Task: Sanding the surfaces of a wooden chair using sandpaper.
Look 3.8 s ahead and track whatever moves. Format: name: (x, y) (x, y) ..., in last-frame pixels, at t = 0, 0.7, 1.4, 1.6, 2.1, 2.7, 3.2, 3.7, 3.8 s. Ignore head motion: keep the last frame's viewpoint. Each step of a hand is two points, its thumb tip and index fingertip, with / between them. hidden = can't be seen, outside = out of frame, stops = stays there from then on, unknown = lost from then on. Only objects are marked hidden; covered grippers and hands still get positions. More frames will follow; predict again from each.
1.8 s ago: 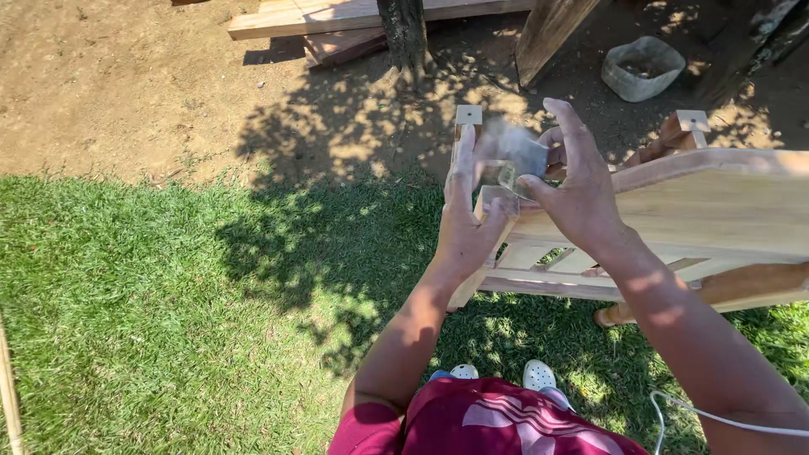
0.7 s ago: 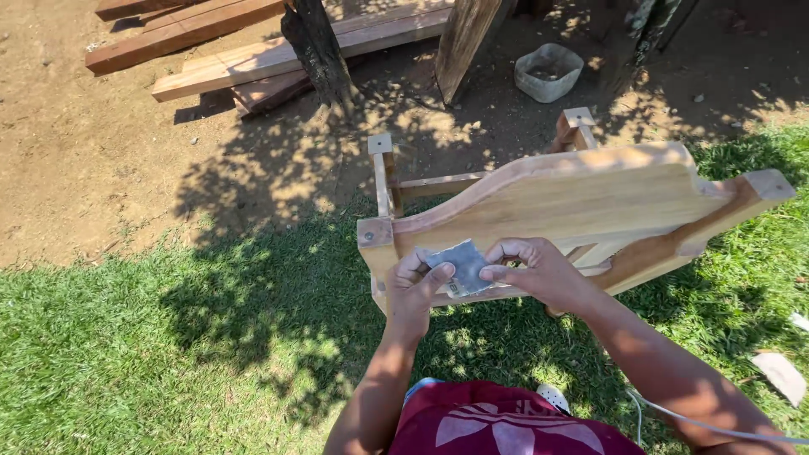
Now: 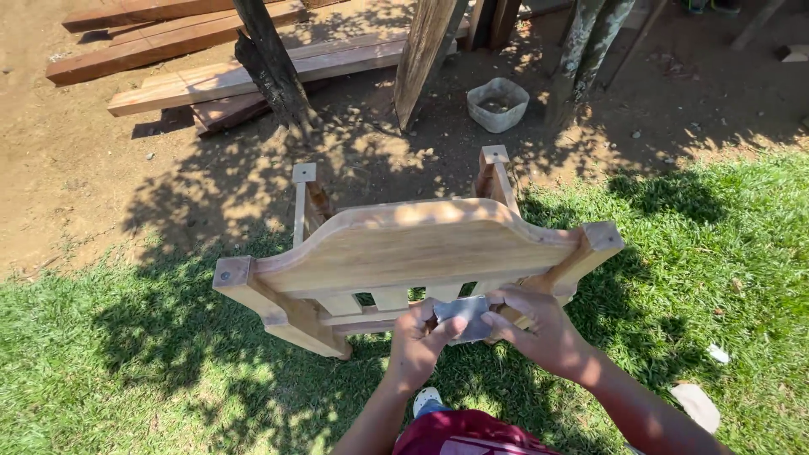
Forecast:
folded gray sandpaper: (463, 318) (432, 293) (434, 289) (326, 318) (326, 281) (330, 286) (335, 286) (439, 270) (417, 272)
left hand: (459, 321)/(456, 322) (429, 292)/(428, 289) (431, 295)/(425, 287) (328, 325)/(313, 321) (340, 286)/(315, 282) (348, 289)/(325, 282) (348, 291)/(321, 284) (444, 275)/(438, 266) (418, 279)/(406, 268)
right hand: (488, 322)/(485, 308) (458, 292)/(451, 273) (499, 259)/(487, 251) (523, 235)/(508, 215) (532, 251)/(516, 232) (538, 266)/(521, 242) (543, 269)/(524, 244) (547, 260)/(532, 245) (546, 259)/(532, 245)

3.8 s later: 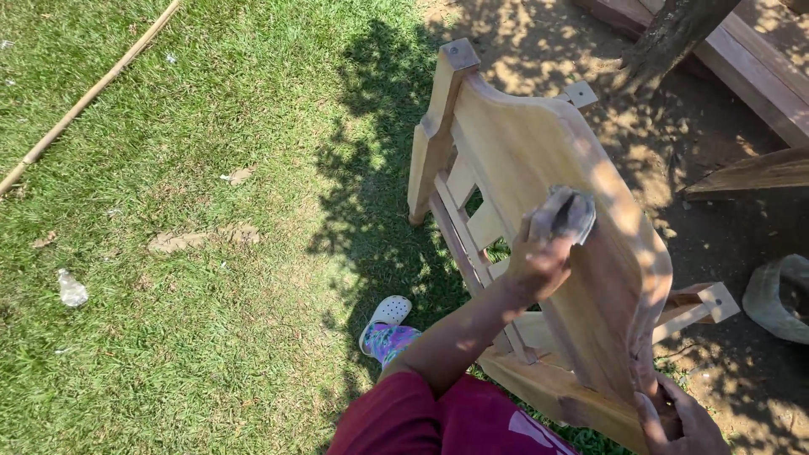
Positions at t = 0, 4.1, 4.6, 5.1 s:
folded gray sandpaper: (575, 216) (485, 134) (512, 151) (556, 171)
left hand: (564, 226)/(578, 197) (481, 147)/(483, 119) (500, 163)/(503, 133) (549, 196)/(557, 161)

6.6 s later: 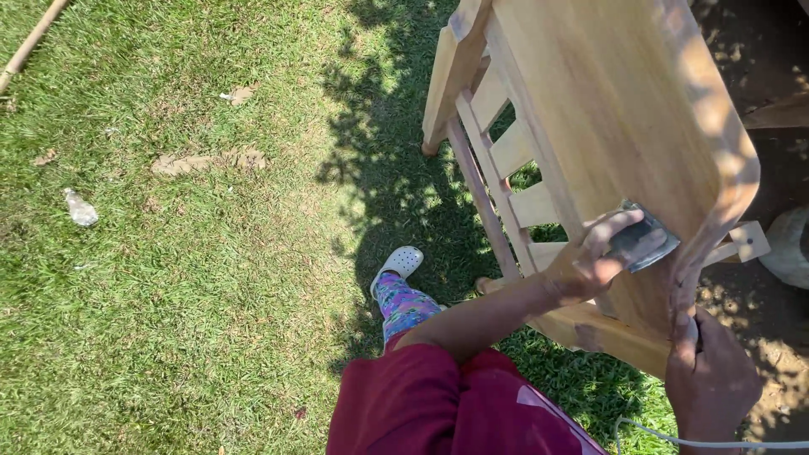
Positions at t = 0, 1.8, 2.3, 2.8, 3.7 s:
folded gray sandpaper: (641, 239) (542, 49) (546, 38) (581, 44) (658, 118)
left hand: (626, 242)/(651, 228) (532, 66)/(540, 30) (535, 61)/(544, 20) (567, 74)/(581, 30) (661, 146)/(676, 113)

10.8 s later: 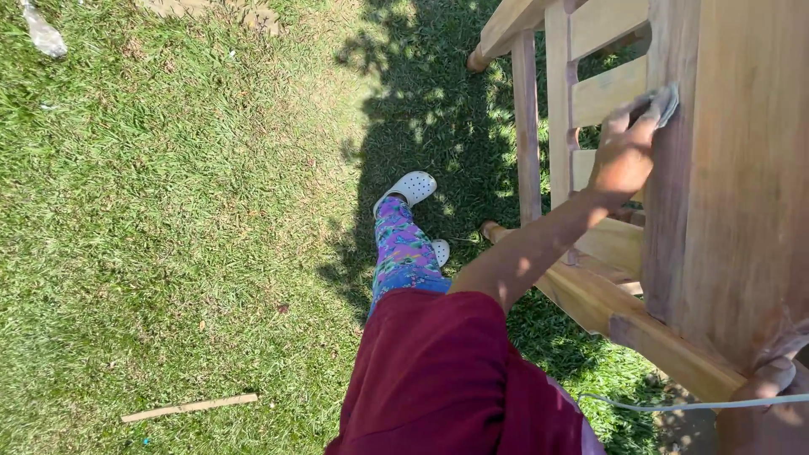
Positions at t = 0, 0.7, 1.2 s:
folded gray sandpaper: (661, 105) (668, 153) (665, 211)
left hand: (662, 132)/(672, 108) (662, 162)/(665, 170) (643, 234)/(670, 203)
right hand: (793, 376)/(775, 368) (773, 370)/(753, 366) (770, 358)/(755, 359)

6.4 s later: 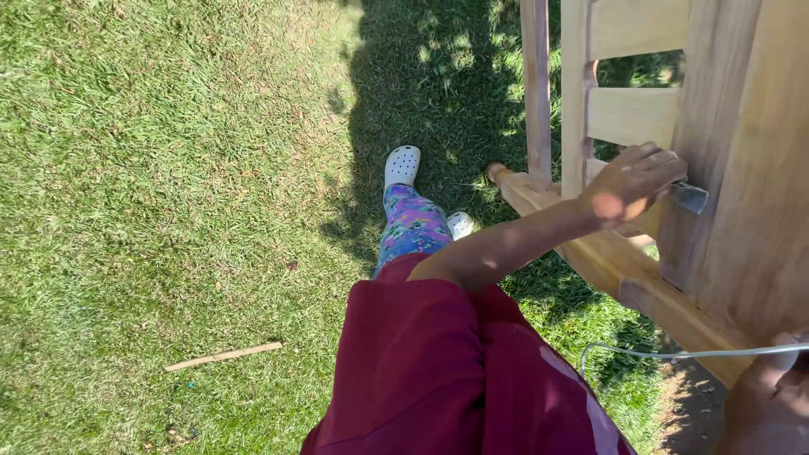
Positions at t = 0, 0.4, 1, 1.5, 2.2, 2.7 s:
folded gray sandpaper: (688, 196) (737, 63) outside outside outside (708, 13)
left hand: (661, 187)/(687, 167) (727, 70)/(729, 37) outside outside outside (723, 8)/(699, 24)
right hand: (787, 344)/(788, 343) (781, 385)/(792, 376) (749, 379)/(760, 375) (749, 365)/(757, 369) (749, 363)/(767, 366) (759, 363)/(760, 367)

